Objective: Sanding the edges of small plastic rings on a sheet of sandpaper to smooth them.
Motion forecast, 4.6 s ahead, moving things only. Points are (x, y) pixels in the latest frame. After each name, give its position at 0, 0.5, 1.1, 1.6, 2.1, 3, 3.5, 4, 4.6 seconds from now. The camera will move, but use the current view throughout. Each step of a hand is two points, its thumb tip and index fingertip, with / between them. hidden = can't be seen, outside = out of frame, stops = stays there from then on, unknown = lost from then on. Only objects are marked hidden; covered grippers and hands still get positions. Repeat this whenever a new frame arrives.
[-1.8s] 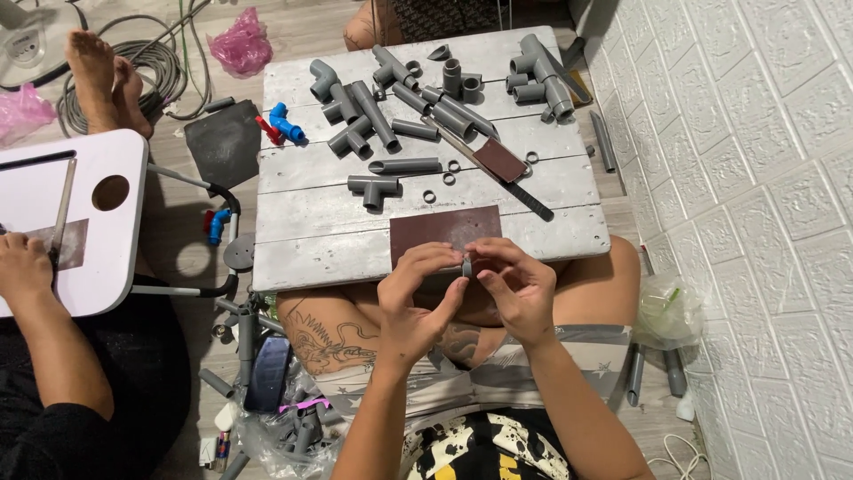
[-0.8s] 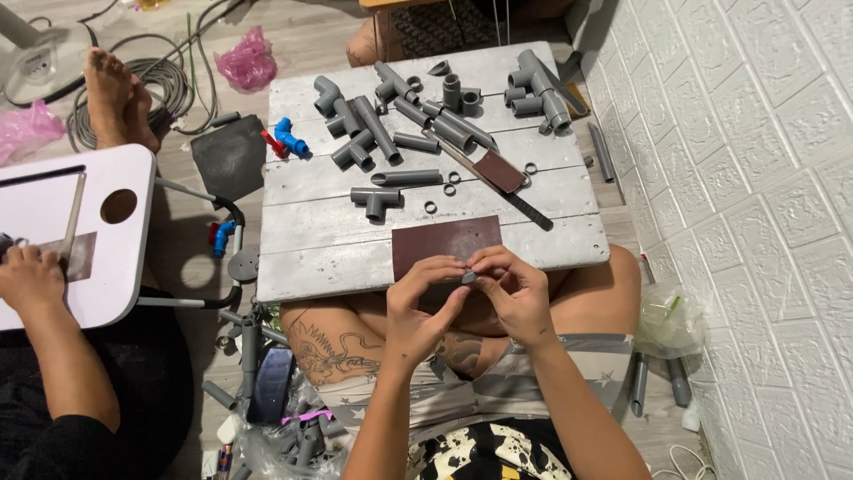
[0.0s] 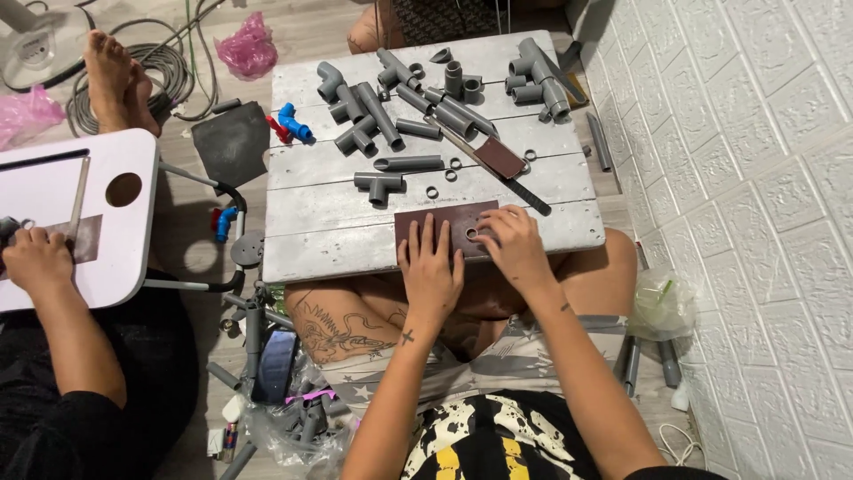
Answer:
small gray plastic ring: (473, 235) hidden hidden (476, 243) (473, 244) (477, 250) (480, 260) (482, 245) (479, 240)
right hand: (476, 238)/(479, 228) (476, 248)/(469, 243) (485, 255)/(467, 246) (482, 253)/(468, 245) (490, 208)/(491, 190) (477, 255)/(470, 248) (480, 263)/(472, 252) (484, 261)/(474, 246) (480, 253)/(473, 247)

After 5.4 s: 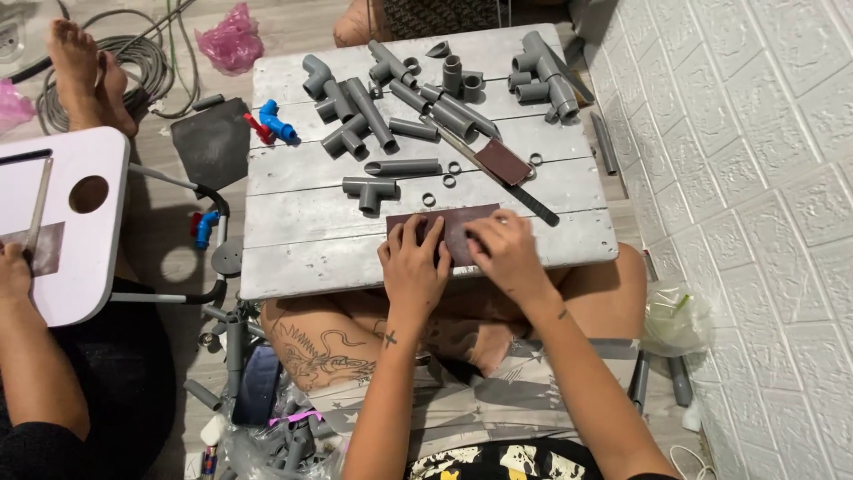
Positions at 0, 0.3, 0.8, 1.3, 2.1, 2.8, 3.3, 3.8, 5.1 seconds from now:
small gray plastic ring: (473, 239) (474, 239) (481, 250) (473, 232) (482, 238) (537, 223) hidden hidden (471, 256)
left hand: (442, 243)/(442, 219) (442, 241)/(442, 218) (442, 239)/(441, 216) (442, 241)/(441, 217) (442, 237)/(441, 214) (366, 245)/(368, 218) (449, 248)/(440, 214) (451, 260)/(443, 228) (449, 266)/(441, 236)
right hand: (471, 244)/(465, 231) (474, 245)/(468, 226) (480, 251)/(474, 231) (471, 239)/(465, 218) (480, 239)/(473, 220) (536, 242)/(531, 223) (486, 251)/(479, 239) (474, 255)/(468, 253) (476, 259)/(469, 252)

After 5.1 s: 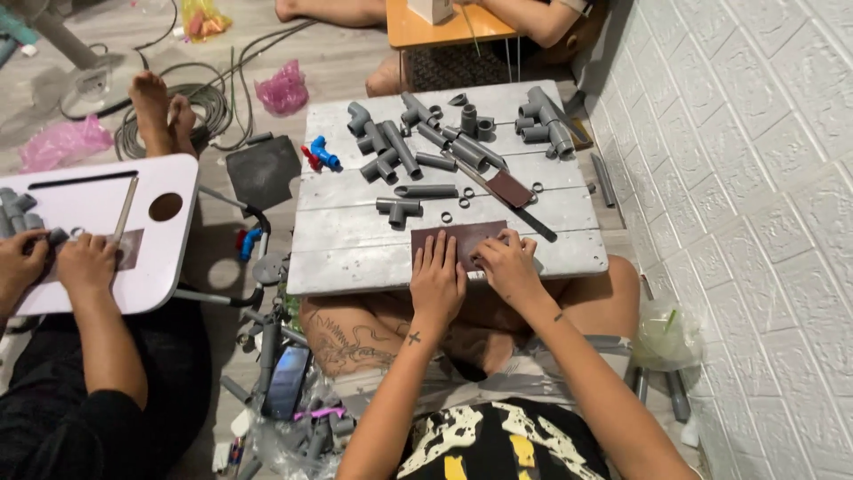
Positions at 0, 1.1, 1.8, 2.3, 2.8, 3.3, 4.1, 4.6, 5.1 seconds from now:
right hand: (481, 261)/(476, 254) (480, 265)/(476, 260) (480, 263)/(477, 257) (488, 252)/(478, 248) (489, 246)/(479, 244) (477, 241)/(468, 239) (487, 233)/(478, 232) (484, 246)/(474, 241) (482, 234)/(471, 233)

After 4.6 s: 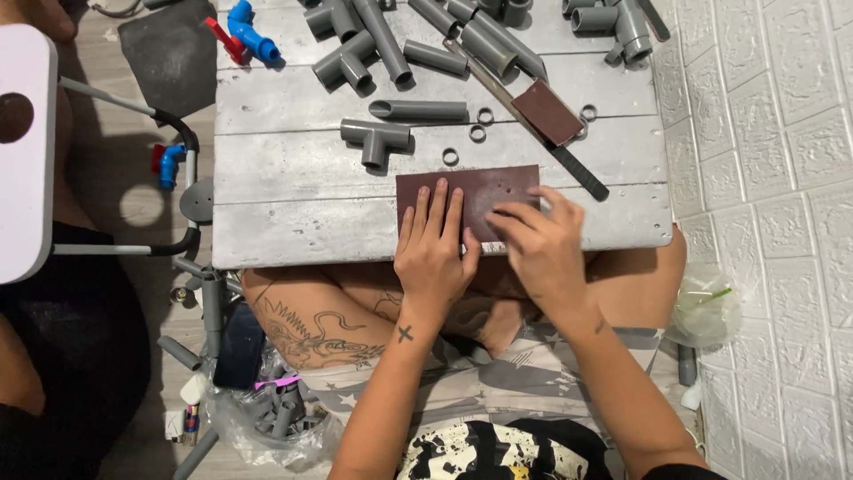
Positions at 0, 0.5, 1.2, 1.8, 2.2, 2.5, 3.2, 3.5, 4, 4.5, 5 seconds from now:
small gray plastic ring: hidden hidden hidden hidden hidden (500, 202) (508, 239) (513, 260) (523, 306) (580, 254) (537, 196)
left hand: (464, 229)/(458, 188) (465, 229)/(459, 190) (465, 229)/(459, 190) (464, 228)/(458, 188) (465, 227)/(458, 187) (465, 227)/(457, 187) (463, 228)/(458, 189) (465, 233)/(459, 194) (462, 241)/(452, 198) (459, 220)/(455, 183) (462, 158)/(463, 149)
right hand: (505, 218)/(492, 212) (503, 200)/(488, 199) (497, 203)/(483, 203) (512, 216)/(495, 211) (508, 212)/(500, 207) (501, 212)/(501, 197) (502, 201)/(505, 201) (491, 180)/(494, 180) (522, 313)/(535, 325) (582, 271)/(589, 257) (534, 209)/(544, 196)

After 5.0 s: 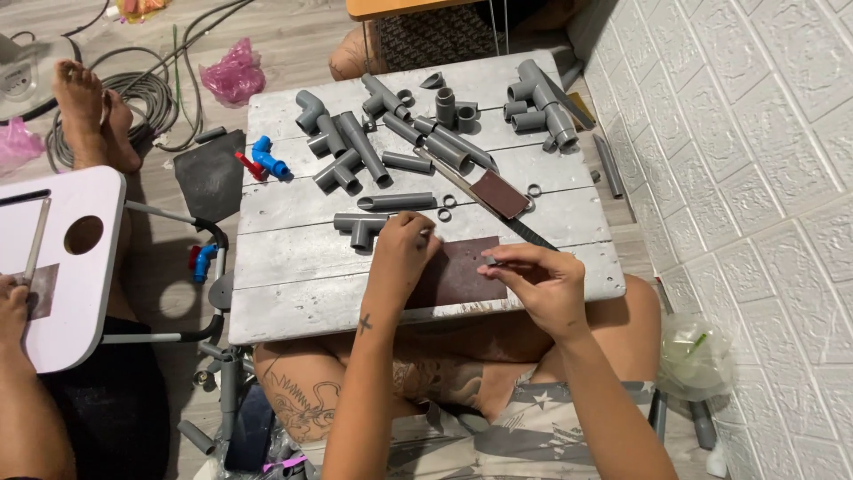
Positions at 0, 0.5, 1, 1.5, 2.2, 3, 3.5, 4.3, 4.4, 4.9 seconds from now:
small gray plastic ring: (489, 261) (488, 264) (488, 268) (482, 268) (483, 277) (478, 274) (480, 278) (474, 267) (463, 263) (456, 261)
small gray plastic ring: (424, 236) (469, 262) (464, 264) (463, 267) (464, 276) (426, 217) stops
left hand: (434, 236)/(435, 229) (464, 265)/(465, 218) (462, 275)/(460, 246) (454, 269)/(456, 265) (455, 276)/(457, 275) (443, 256)/(438, 239) (455, 278)/(442, 248) (452, 278)/(440, 246) (456, 273)/(447, 246) (455, 271)/(420, 223)
right hand: (489, 272)/(494, 261) (476, 265)/(487, 243) (475, 267)/(483, 237) (475, 271)/(481, 257) (483, 272)/(485, 246) (484, 280)/(478, 278) (487, 280)/(479, 276) (472, 276)/(479, 253) (466, 271)/(475, 248) (473, 265)/(483, 240)

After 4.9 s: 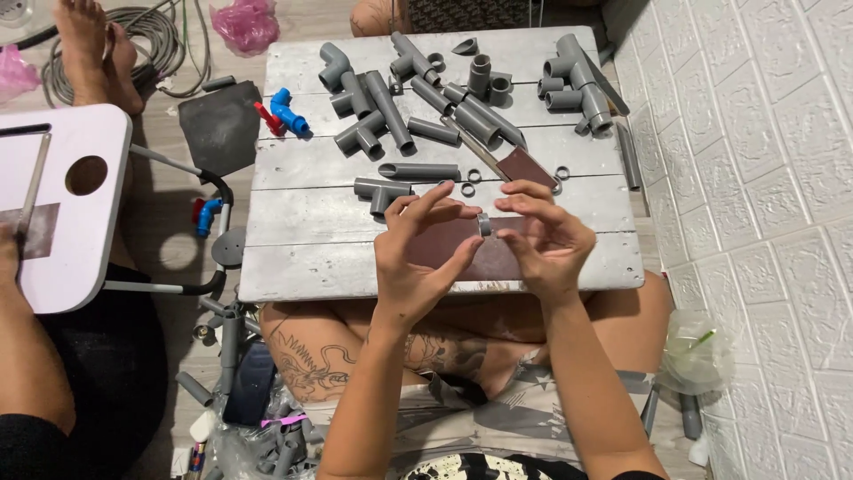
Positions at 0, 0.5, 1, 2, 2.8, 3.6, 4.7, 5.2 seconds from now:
small gray plastic ring: (484, 225) (488, 223) (493, 248) (499, 244) hidden (490, 255) (495, 228) hidden
left hand: (482, 235)/(452, 182) (485, 236)/(457, 178) (463, 245)/(475, 198) (459, 253)/(456, 223) stops
right hand: (498, 231)/(511, 206) (521, 225)/(526, 218) (523, 247)/(518, 239) (500, 250)/(497, 247) (486, 249)/(481, 245) (488, 259)/(484, 245) (485, 234)/(486, 214) (488, 238)/(489, 236)

